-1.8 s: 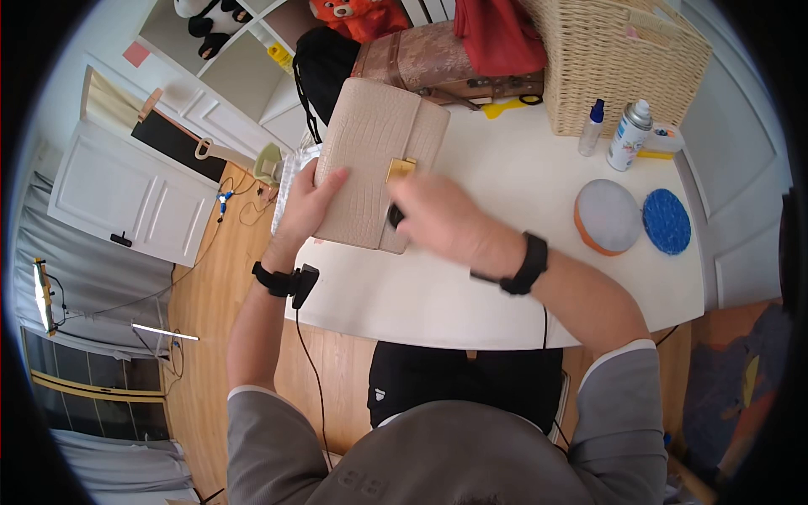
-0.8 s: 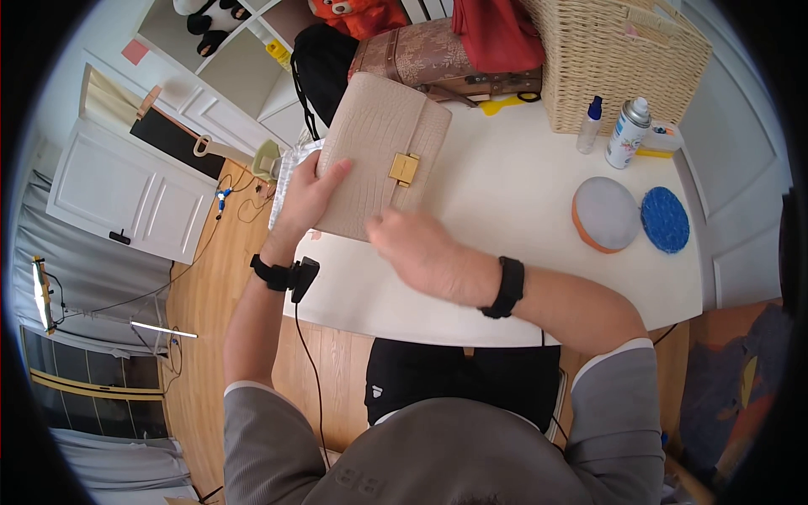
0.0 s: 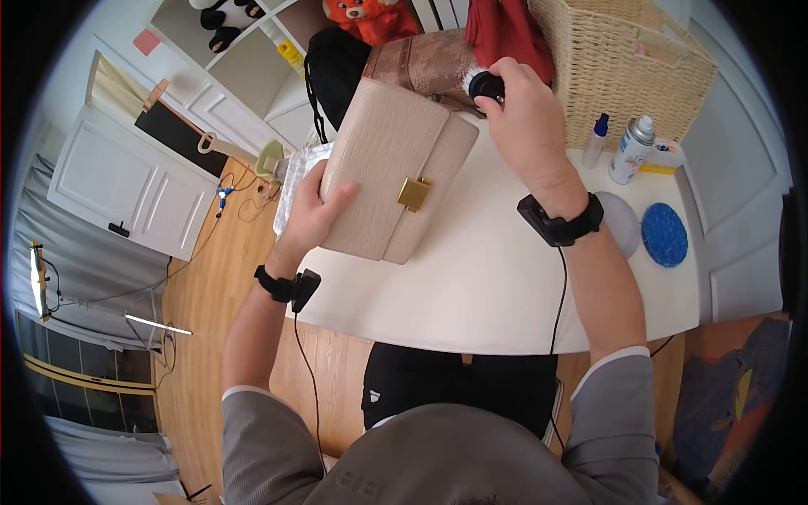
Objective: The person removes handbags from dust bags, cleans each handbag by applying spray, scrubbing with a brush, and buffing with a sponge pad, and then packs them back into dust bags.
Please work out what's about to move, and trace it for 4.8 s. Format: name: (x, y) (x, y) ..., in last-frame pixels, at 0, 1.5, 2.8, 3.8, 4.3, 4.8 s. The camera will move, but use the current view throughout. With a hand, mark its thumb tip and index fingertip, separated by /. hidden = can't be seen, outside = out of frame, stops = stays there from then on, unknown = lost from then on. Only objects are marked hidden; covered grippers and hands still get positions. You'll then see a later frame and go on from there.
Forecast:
beige handbag with gold clasp: (395, 170) (428, 185) (421, 198) (392, 162) (382, 170) (439, 155)
round black brush with white bristles: (484, 86) (436, 116) (369, 97) (549, 203) (472, 93) (487, 69)
left hand: (355, 185)/(348, 166) (432, 202)/(439, 97) (436, 198)/(447, 92) (365, 145)/(358, 100) (354, 175)/(359, 114) (418, 170)/(429, 91)
right hand: (484, 98)/(495, 77) (457, 132)/(431, 79) (385, 96)/(358, 63) (553, 218)/(540, 191) (475, 109)/(456, 74) (491, 98)/(494, 38)

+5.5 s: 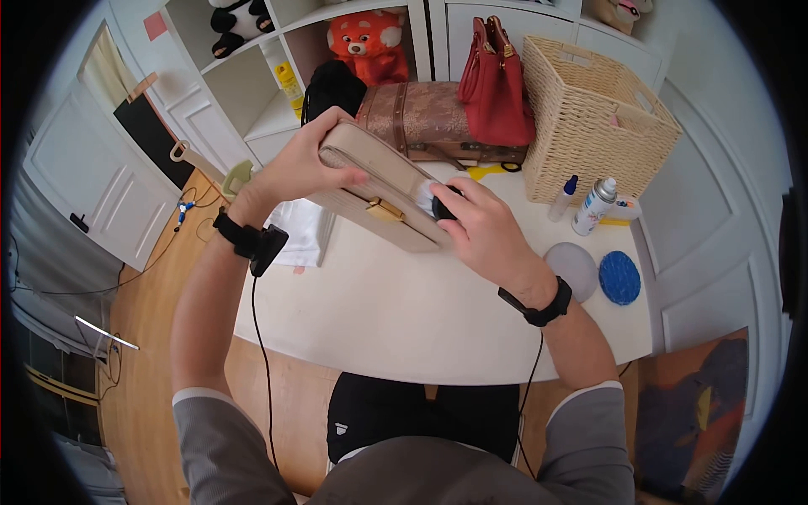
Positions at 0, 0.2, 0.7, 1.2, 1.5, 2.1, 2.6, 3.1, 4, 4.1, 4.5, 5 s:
beige handbag with gold clasp: (383, 189) (380, 189) (394, 208) (379, 196) (374, 196) (415, 223) (420, 228) (466, 224) (407, 206) (407, 203) (417, 200) (396, 185)
round black brush with white bristles: (439, 201) (472, 236) (399, 145) (443, 203) (483, 238) (510, 248) (499, 251) (553, 247) (468, 214) (488, 218) (480, 136) (474, 165)
left hand: (365, 180)/(357, 137) (354, 174)/(344, 134) (393, 199)/(388, 142) (365, 188)/(356, 142) (345, 182)/(336, 145) (363, 201)/(362, 174) (392, 230)/(394, 179) (462, 242)/(468, 172) (403, 201)/(396, 148) (400, 194)/(396, 143) (418, 188)/(414, 138) (388, 157)/(388, 124)
right hand: (444, 226)/(435, 189) (475, 254)/(466, 229) (412, 162)/(393, 118) (450, 221)/(441, 184) (490, 249)/(479, 222) (511, 265)/(505, 228) (502, 268)/(498, 227) (552, 263)/(553, 227) (477, 240)/(464, 192) (497, 245)/(487, 197) (488, 160)/(482, 112) (483, 178)/(469, 143)

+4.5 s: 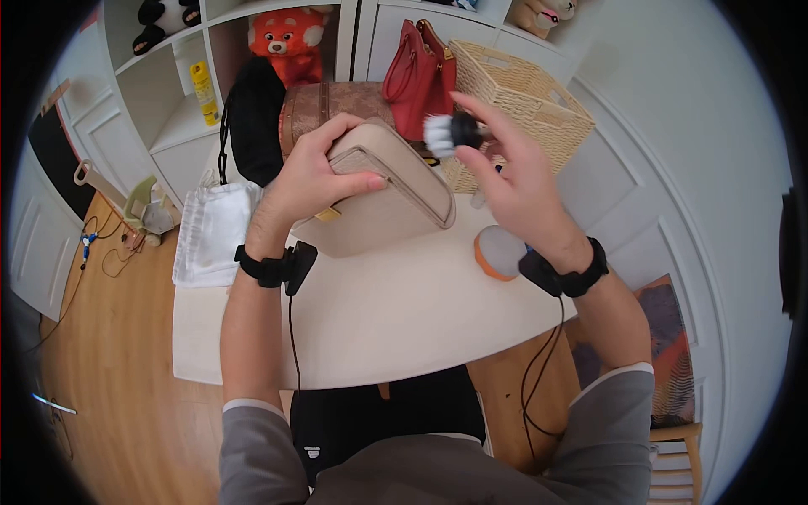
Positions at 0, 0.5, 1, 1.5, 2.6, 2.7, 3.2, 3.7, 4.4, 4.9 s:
beige handbag with gold clasp: (379, 196) (349, 183) (351, 188) (375, 206) (365, 193) (370, 197) (360, 187) (337, 172) (319, 159) (313, 138)
round black brush with white bristles: (453, 133) (429, 159) (419, 170) (408, 145) (440, 164) (416, 148) (449, 173) (432, 141) (418, 118) (395, 248)
left hand: (381, 183)/(372, 134) (344, 154)/(339, 120) (363, 164)/(347, 124) (390, 189)/(376, 136) (368, 172)/(357, 127) (378, 179)/(367, 132) (366, 160)/(350, 124) (318, 126)/(308, 115) (227, 104)/(265, 97) (207, 113)/(250, 91)
right hand: (461, 154)/(456, 111) (443, 171)/(430, 139) (433, 182)/(415, 151) (428, 155)/(412, 115) (454, 185)/(438, 151) (433, 164)/(417, 123) (459, 186)/(448, 156) (435, 159)/(438, 122) (430, 129)/(426, 99) (408, 246)/(386, 226)

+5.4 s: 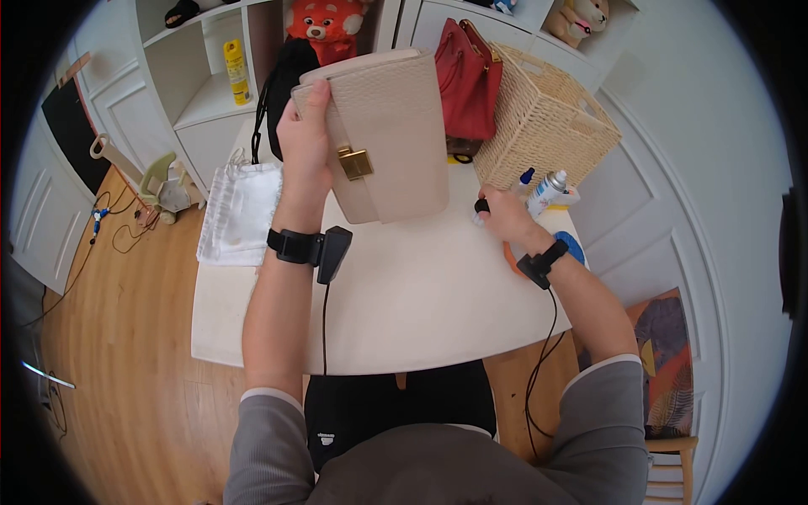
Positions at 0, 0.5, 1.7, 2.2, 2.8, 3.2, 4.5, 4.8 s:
beige handbag with gold clasp: (385, 139) (405, 137) (404, 193) stops
left hand: (320, 79)/(328, 81) (312, 91)/(343, 89) (398, 151)/(380, 163) (397, 152)/(381, 158) (399, 149)/(379, 161) (392, 150)/(380, 152) (242, 220)/(222, 209) (247, 230)/(226, 214)
right hand: (482, 213)/(482, 196) (465, 162)/(472, 136) (424, 193)/(407, 156) (426, 188)/(412, 157) (423, 192)/(412, 152) (425, 195)/(425, 152) (449, 198)/(456, 142) (453, 195)/(462, 142)

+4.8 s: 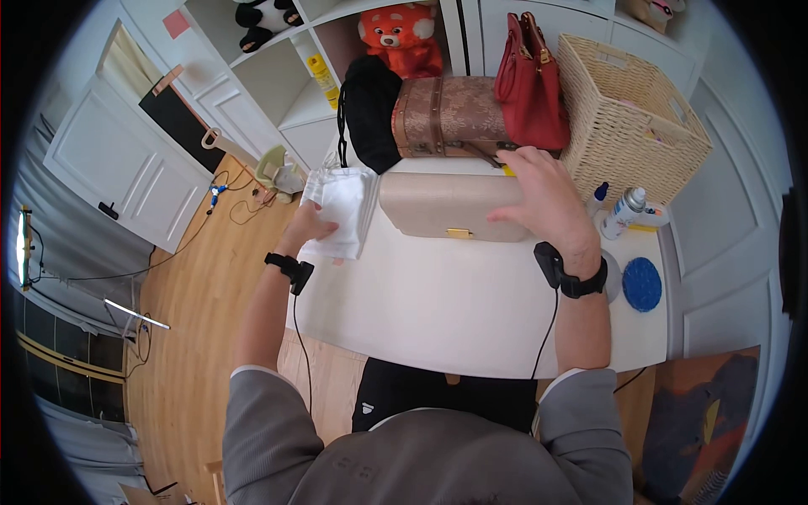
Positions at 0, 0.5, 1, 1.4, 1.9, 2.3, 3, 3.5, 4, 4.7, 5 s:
white Coach dust bag: (338, 212) (338, 212) (338, 212) (338, 212) (335, 212) (300, 208) (448, 316) (447, 301) (455, 319) (446, 300) (445, 291)
left hand: (333, 225)/(317, 210) (317, 218)/(309, 195) (324, 221)/(308, 209) (325, 216)/(312, 197) (322, 212)/(313, 195) (277, 182)/(278, 161) (406, 320)/(407, 303) (346, 254)/(350, 241) (342, 312)/(382, 314) (368, 270)/(357, 270) (390, 265)/(404, 255)
right hand: (493, 215)/(503, 159) (492, 217)/(498, 173) (501, 221)/(503, 176) (503, 222)/(504, 177) (501, 220)/(505, 180) (459, 194)/(470, 143) (504, 285)/(507, 279) (566, 286)/(575, 275) (541, 304)/(548, 312) (523, 347)/(512, 285) (496, 306)/(490, 275)

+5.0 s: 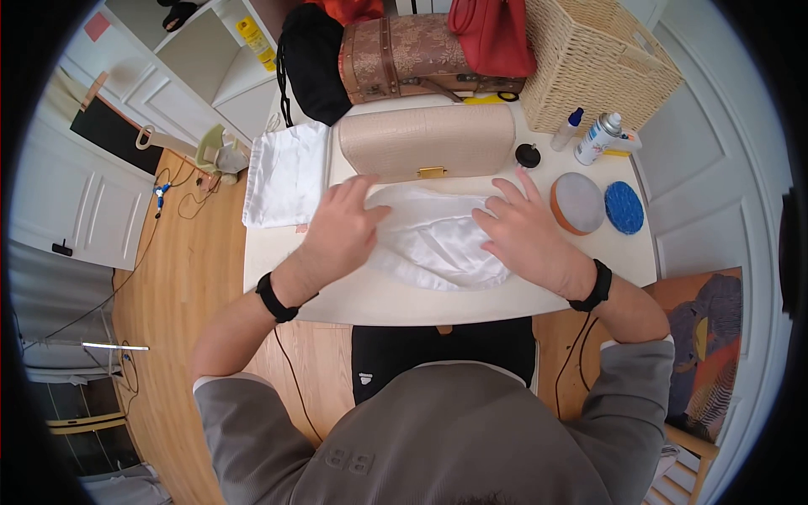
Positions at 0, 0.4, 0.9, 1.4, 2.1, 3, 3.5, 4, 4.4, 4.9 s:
beige handbag with gold clasp: (427, 143) (427, 143) (427, 143) (427, 143) (427, 143) (427, 143) (427, 143) (423, 146) (419, 123) (428, 203)
white Coach dust bag: (429, 237) (432, 232) (427, 230) (430, 232) (448, 244) (437, 239) (449, 244) (442, 241) (441, 246) (436, 269)
left hand: (364, 219)/(378, 205) (398, 239)/(402, 235) (376, 233)/(364, 222) (360, 256)/(342, 232) (394, 263)/(402, 242) (380, 257)/(377, 228) (397, 249)/(394, 229) (367, 237)/(361, 228) (369, 235)/(373, 216) (346, 231)/(347, 217)
right hand: (489, 245)/(479, 212) (473, 237)/(468, 228) (479, 225)/(480, 228) (509, 233)/(503, 220) (490, 235)/(490, 234) (493, 246)/(492, 229) (449, 148)/(450, 99) (453, 158)/(460, 121) (473, 164)/(490, 120) (477, 236)/(492, 193)

